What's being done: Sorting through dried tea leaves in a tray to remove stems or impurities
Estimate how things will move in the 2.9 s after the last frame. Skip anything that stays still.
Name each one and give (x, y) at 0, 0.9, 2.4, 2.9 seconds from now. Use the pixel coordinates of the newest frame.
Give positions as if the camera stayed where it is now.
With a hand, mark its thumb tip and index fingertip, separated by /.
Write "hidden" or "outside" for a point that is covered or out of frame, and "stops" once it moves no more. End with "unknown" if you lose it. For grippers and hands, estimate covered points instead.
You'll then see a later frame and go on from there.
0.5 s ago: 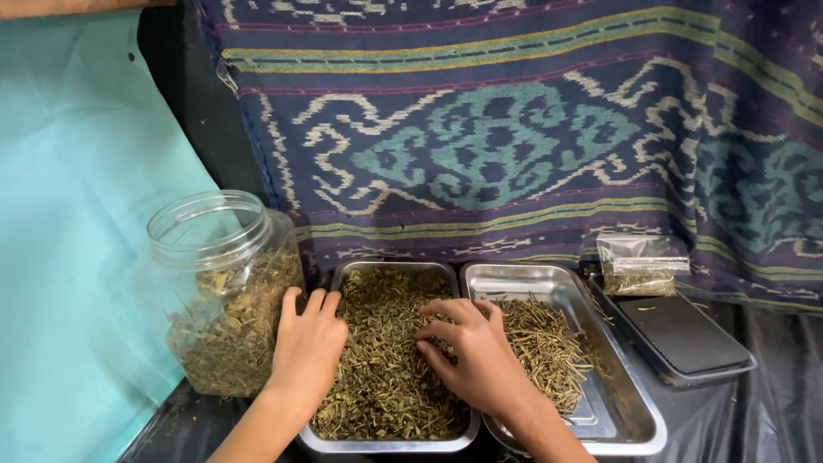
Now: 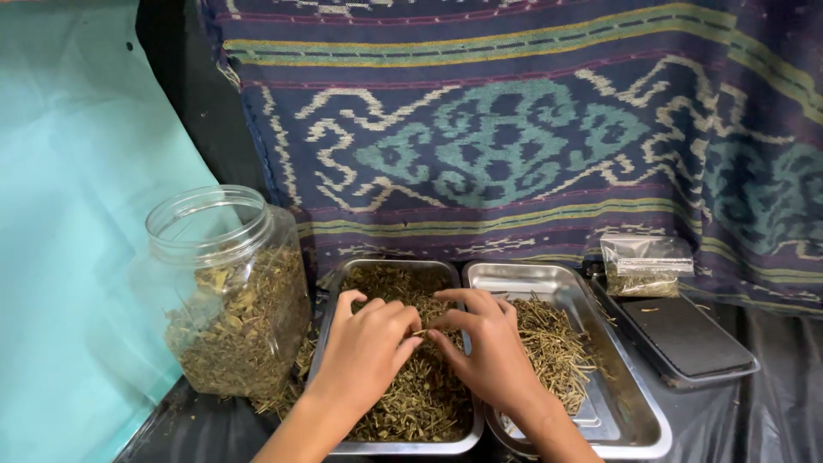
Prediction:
left hand: (422, 343)/(414, 336) (206, 219)/(205, 220) (371, 353)/(355, 345) (374, 345)/(372, 339)

